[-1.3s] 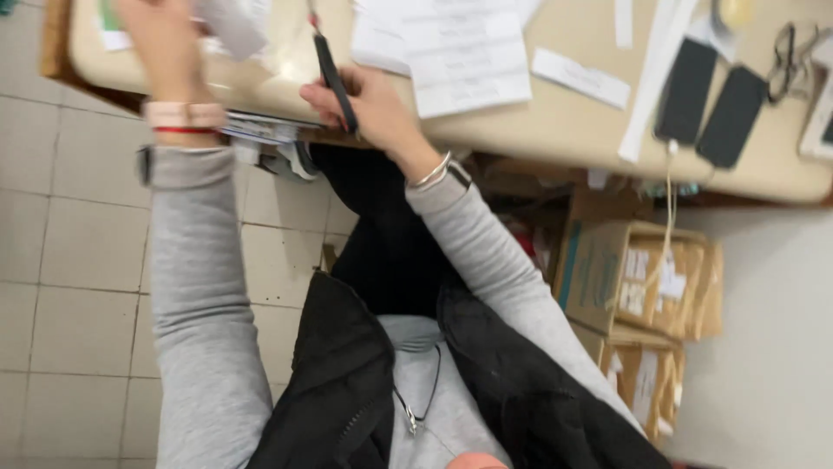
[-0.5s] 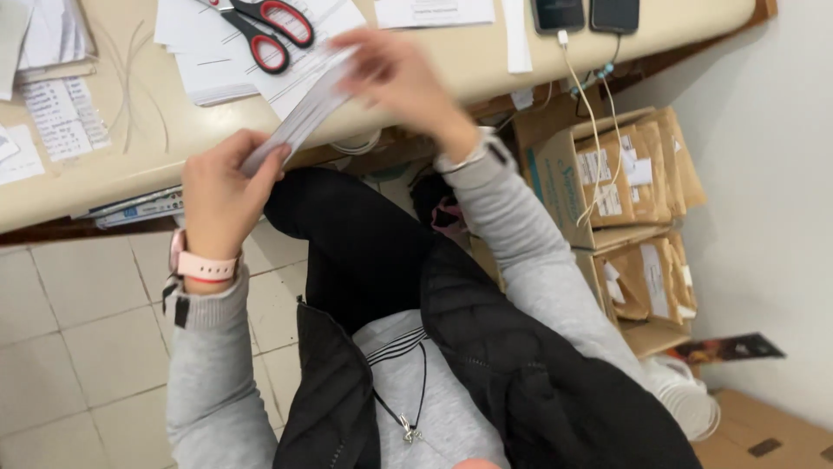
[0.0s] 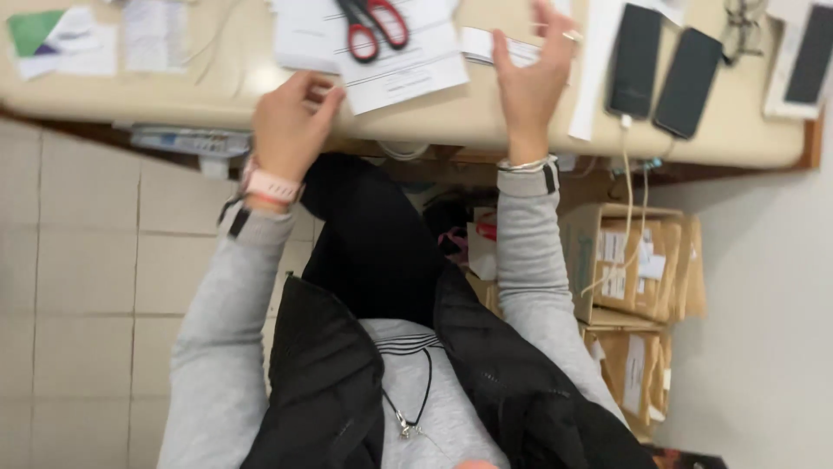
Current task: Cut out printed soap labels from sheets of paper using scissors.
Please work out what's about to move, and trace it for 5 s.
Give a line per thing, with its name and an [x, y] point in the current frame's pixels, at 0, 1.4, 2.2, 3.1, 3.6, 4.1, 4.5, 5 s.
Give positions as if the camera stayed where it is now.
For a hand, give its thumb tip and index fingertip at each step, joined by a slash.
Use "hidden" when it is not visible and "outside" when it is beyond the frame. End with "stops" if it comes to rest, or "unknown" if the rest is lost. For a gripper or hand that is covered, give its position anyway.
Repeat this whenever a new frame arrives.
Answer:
black and red scissors: [364, 16] [447, 110] [351, 235] stops
printed sheet of soap labels: [401, 52] [316, 140] [183, 176] [217, 191] [225, 191] stops
left hand: [340, 88]/[329, 90] [261, 151]/[240, 106] [203, 195]/[208, 176] [234, 215]/[236, 197] [242, 215]/[244, 198] stops
right hand: [491, 31]/[528, 7] [389, 152]/[403, 133] [347, 279]/[349, 251] [350, 282]/[351, 248] [354, 283]/[354, 247] [355, 286]/[354, 252] stops

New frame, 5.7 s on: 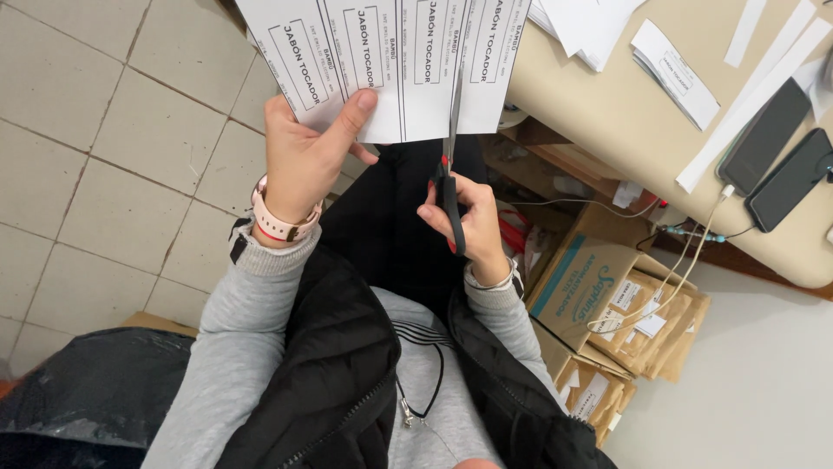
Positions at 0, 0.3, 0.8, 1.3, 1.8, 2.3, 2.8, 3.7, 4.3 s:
black and red scissors: [446, 164] [448, 163] [448, 159] [462, 170] [464, 169] [463, 176] [479, 164] [479, 165] [487, 156]
printed sheet of soap labels: [389, 59] [390, 60] [391, 63] [422, 75] [431, 75] [430, 72] [450, 85] [452, 87] [457, 99]
left hand: [365, 95]/[370, 79] [366, 96]/[371, 82] [369, 97]/[374, 83] [393, 123]/[397, 109] [402, 128]/[407, 115] [402, 125]/[407, 112] [414, 140]/[419, 123] [419, 144]/[425, 126] [423, 150]/[429, 132]
right hand: [420, 209]/[432, 204] [419, 205]/[433, 203] [420, 201]/[432, 201] [427, 202]/[437, 195] [431, 188]/[440, 188] [432, 182]/[439, 185] [442, 185]/[448, 161] [448, 173]/[451, 158] [451, 169]/[457, 149]

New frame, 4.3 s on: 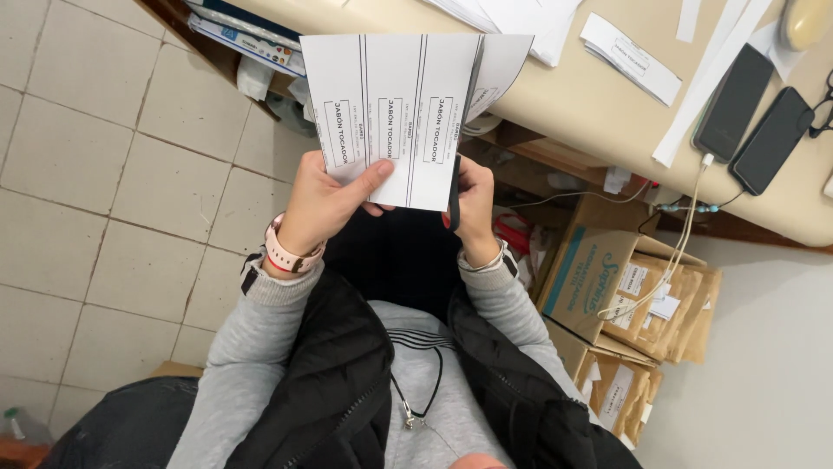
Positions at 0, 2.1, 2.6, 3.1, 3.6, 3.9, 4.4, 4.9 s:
black and red scissors: [457, 163] outside [359, 5] [300, 121] [307, 117] [304, 116] [307, 115] [307, 108]
printed sheet of soap labels: [404, 115] outside outside stops
white paper label strip: hidden hidden [286, 13] [192, 33] [201, 45] [197, 44] stops
right hand: [424, 180]/[428, 160] outside [317, 59]/[329, 48] [289, 191]/[303, 157] [300, 187]/[317, 165] [298, 187]/[315, 166] [300, 181]/[312, 157] [299, 172]/[318, 161]

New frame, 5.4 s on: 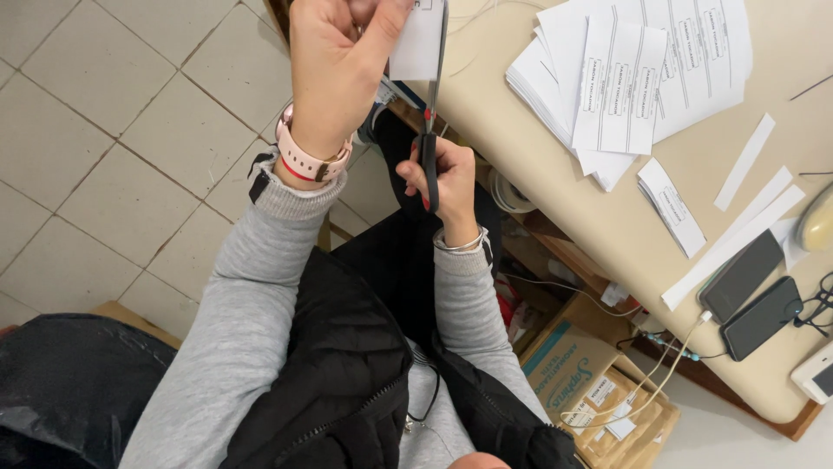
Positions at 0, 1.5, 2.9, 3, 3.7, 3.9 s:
black and red scissors: [428, 119] [441, 130] stops
white paper label strip: [416, 35] [469, 49] [453, 70] [452, 70] [458, 72] [465, 72]
left hand: outside/[389, 33] [429, 49]/[428, 30] [428, 23]/[420, 42] [429, 25]/[415, 46] [435, 21]/[424, 38] [438, 30]/[419, 52]

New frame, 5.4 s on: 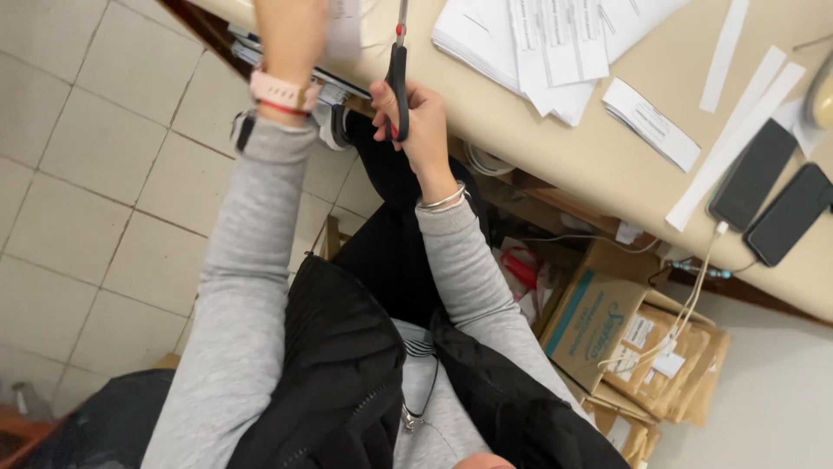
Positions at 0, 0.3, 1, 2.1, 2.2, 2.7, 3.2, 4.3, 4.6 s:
black and red scissors: [400, 46] [530, 70] [729, 148] [610, 152] [630, 155] [609, 189] [559, 188] [475, 246] [475, 246]
printed sheet of soap labels: [560, 36] [560, 36] hidden [519, 101] [510, 108] [496, 172] [445, 160] [464, 168] [467, 168]
white paper label strip: hidden [440, 103] [676, 137] stops
right hand: [379, 81]/[379, 102] [478, 88]/[493, 78] [704, 133]/[721, 151] [576, 151]/[602, 141] [567, 159]/[591, 161] [542, 192]/[558, 191] [513, 226]/[522, 210] [459, 294]/[462, 273] [459, 295]/[462, 273]

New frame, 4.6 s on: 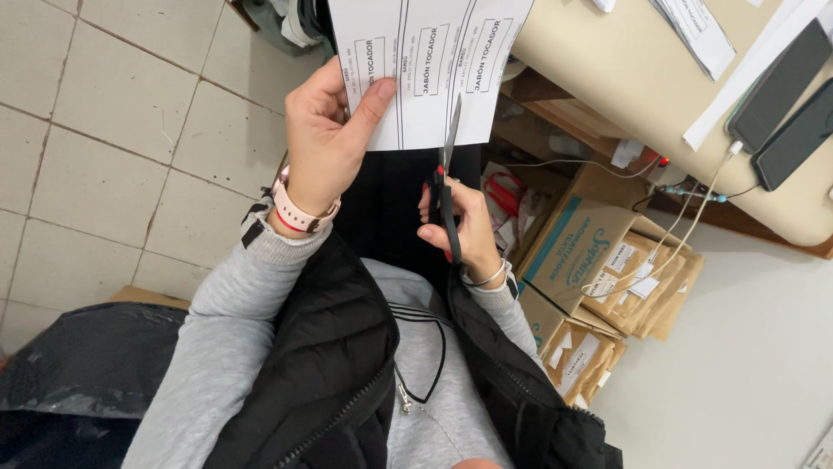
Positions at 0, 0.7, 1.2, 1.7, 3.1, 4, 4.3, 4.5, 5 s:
black and red scissors: [441, 173] [444, 172] [444, 168] [445, 165] [463, 194] [463, 184] [465, 178] stops
printed sheet of soap labels: [424, 65] [428, 66] [422, 65] [423, 63] [468, 86] [446, 112] [449, 130] [453, 138] [453, 140]
left hand: [389, 86]/[391, 59] [391, 85]/[394, 58] [389, 83]/[394, 57] [390, 85]/[395, 63] [430, 122]/[434, 105] [435, 93]/[439, 82] [442, 111]/[444, 103] [445, 122]/[450, 111] [446, 124]/[451, 113]
right hand: [420, 231]/[427, 205] [419, 218]/[432, 211] [418, 210]/[432, 209] [419, 209]/[432, 208] [434, 192]/[441, 195] [432, 215]/[438, 206] [435, 211]/[434, 193] [436, 208]/[435, 188] [433, 206]/[438, 194]

